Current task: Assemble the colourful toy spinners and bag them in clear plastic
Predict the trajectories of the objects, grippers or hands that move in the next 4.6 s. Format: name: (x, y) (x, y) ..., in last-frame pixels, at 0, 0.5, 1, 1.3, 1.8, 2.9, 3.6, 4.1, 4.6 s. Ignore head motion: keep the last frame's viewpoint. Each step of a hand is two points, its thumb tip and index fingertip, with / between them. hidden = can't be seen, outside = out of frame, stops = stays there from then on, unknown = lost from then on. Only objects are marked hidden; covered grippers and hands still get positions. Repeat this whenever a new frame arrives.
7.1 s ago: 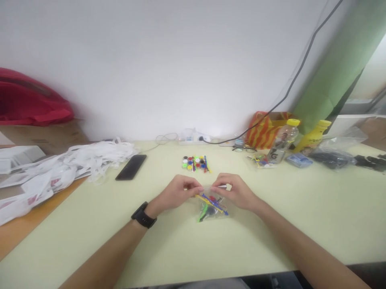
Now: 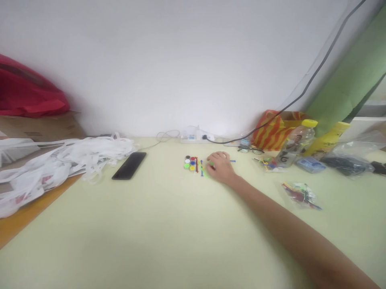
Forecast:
green spinner disc: (210, 167) (213, 165) (212, 167) (210, 177) (205, 199) (195, 203) (195, 213) (192, 209) hidden
red spinner disc: hidden hidden hidden hidden hidden (210, 226) (211, 229) (199, 206) hidden
red spinner stick: hidden hidden hidden hidden hidden (229, 230) (229, 230) (216, 219) (209, 202)
blue spinner stick: (229, 161) hidden hidden hidden hidden (216, 207) (217, 189) (222, 188) (220, 193)
green spinner stick: hidden hidden hidden hidden hidden (216, 211) (222, 198) stops
right hand: (209, 165)/(208, 164) (219, 171)/(215, 165) (220, 179)/(211, 164) (220, 180)/(210, 169) (218, 220)/(200, 205) (226, 209)/(218, 210) (228, 191)/(227, 190) (232, 186)/(230, 186) (229, 189)/(229, 193)

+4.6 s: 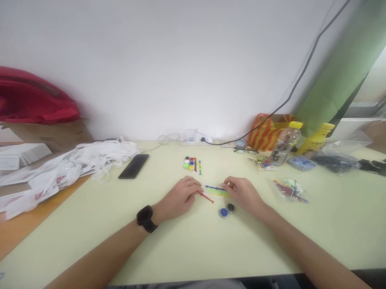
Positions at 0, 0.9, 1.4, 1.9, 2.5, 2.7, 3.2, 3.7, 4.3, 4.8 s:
white spinner disc: hidden hidden hidden hidden hidden hidden (211, 207) (214, 206) (207, 195) (206, 194)
red spinner stick: (205, 197) hidden hidden hidden (178, 183) stops
blue spinner stick: (216, 189) (216, 189) (216, 189) (216, 188) (216, 190) (214, 184) (216, 179) stops
white spinner stick: (213, 201) (211, 202) (208, 198) (207, 193) (199, 183) (199, 181) (200, 181) (199, 183) (194, 184) (205, 191)
yellow spinner stick: (218, 194) (218, 194) hidden hidden (223, 188) stops
green spinner stick: (217, 192) (217, 192) (217, 192) (217, 192) (219, 190) (216, 184) stops
left hand: (195, 195)/(206, 195) (201, 202)/(212, 198) (203, 200)/(206, 202) (201, 195)/(203, 197) (196, 184)/(198, 185) (196, 183)/(198, 184) (198, 183)/(200, 183) (198, 185)/(200, 185) (195, 186)/(198, 187) (203, 195)/(207, 192)
right hand: (224, 185)/(224, 189) (226, 184)/(227, 188) (223, 185)/(229, 188) (220, 193)/(228, 191) (216, 207)/(208, 208) (216, 197)/(210, 196) (206, 200)/(213, 200) (213, 200)/(213, 209) (210, 201)/(208, 198) (211, 191)/(212, 194)

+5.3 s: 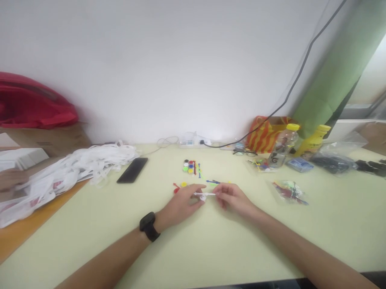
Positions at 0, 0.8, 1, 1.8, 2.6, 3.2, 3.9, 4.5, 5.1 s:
white spinner disc: (203, 197) (207, 201) (208, 204) stops
blue spinner stick: (215, 182) (215, 182) (215, 182) (215, 182) (215, 182) (215, 182) (226, 181) stops
black spinner stick: (223, 185) (223, 185) (223, 185) (223, 185) (224, 185) (224, 185) (235, 183) (235, 181) (238, 185)
white spinner stick: (204, 193) (205, 201) (205, 201) (208, 205) stops
green spinner stick: (218, 186) (218, 186) (218, 186) (218, 186) (218, 186) (218, 186) (229, 185) stops
left hand: (203, 203)/(207, 189) (208, 205)/(211, 199) (208, 207)/(211, 203) (211, 218)/(211, 211) (194, 188)/(196, 188) (182, 179)/(183, 180) (187, 186)/(188, 182) (188, 185)/(189, 183) (190, 188)/(191, 185)
right hand: (215, 195)/(214, 197) (216, 200)/(215, 199) (216, 201)/(215, 200) (218, 206)/(215, 206) (226, 180)/(225, 189) (228, 192)/(223, 189) (240, 185)/(236, 187) (242, 182)/(237, 183) (234, 188)/(233, 188)

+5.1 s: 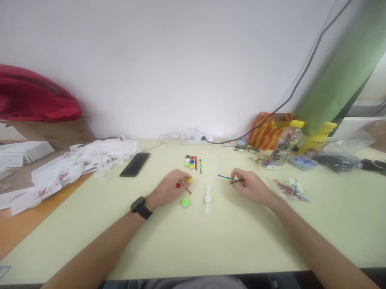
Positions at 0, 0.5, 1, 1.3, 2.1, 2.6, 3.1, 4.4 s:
green spinner disc: (185, 202) (185, 202) (185, 202) (185, 202) hidden hidden hidden (195, 198)
yellow spinner disc: (189, 180) (191, 177) (195, 184) (199, 189) (204, 199) stops
white spinner disc: (207, 198) (207, 198) (208, 199) (217, 188) (222, 180) (222, 180) (222, 180) hidden
black spinner stick: (238, 181) (226, 199) (223, 207) (227, 194) (237, 174) (237, 174) (237, 174) (240, 176)
white spinner stick: (207, 198) (207, 198) (206, 198) (215, 186) (220, 180) stops
yellow spinner stick: (223, 186) (223, 186) (223, 186) hidden hidden hidden hidden (207, 195)
left hand: (190, 183)/(191, 180) (193, 180)/(196, 175) (198, 188)/(197, 184) (202, 193)/(203, 190) (203, 204)/(207, 198) (205, 201)/(209, 198) (199, 196)/(200, 189) (207, 204)/(210, 193)
right hand: (234, 184)/(233, 184) (218, 195)/(214, 192) (212, 202)/(206, 202) (221, 189)/(215, 189) (242, 176)/(237, 176) (243, 181)/(240, 182) (245, 181)/(242, 182) (210, 193)/(211, 193)

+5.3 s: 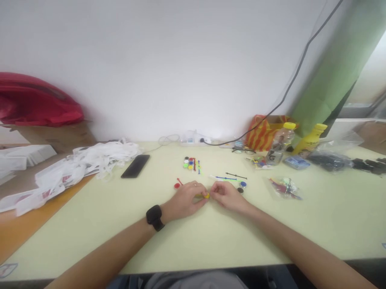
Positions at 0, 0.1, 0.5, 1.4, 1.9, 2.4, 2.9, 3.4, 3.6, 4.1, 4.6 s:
left hand: (207, 200)/(207, 200) (206, 200)/(206, 201) (201, 192)/(204, 186) (194, 187)/(198, 185) (196, 189)/(201, 187) (197, 190)/(201, 188) (197, 190)/(202, 187) (197, 190)/(202, 187) (197, 190)/(202, 187) (196, 188)/(203, 187) (183, 175)/(184, 183)
right hand: (209, 195)/(212, 196) (209, 195)/(212, 197) (214, 186)/(215, 188) (215, 184)/(216, 191) (213, 191)/(213, 197) (212, 191)/(212, 196) (215, 189)/(209, 187) (216, 187)/(216, 187) (217, 188)/(215, 186) (218, 182)/(217, 188) (224, 180)/(224, 183)

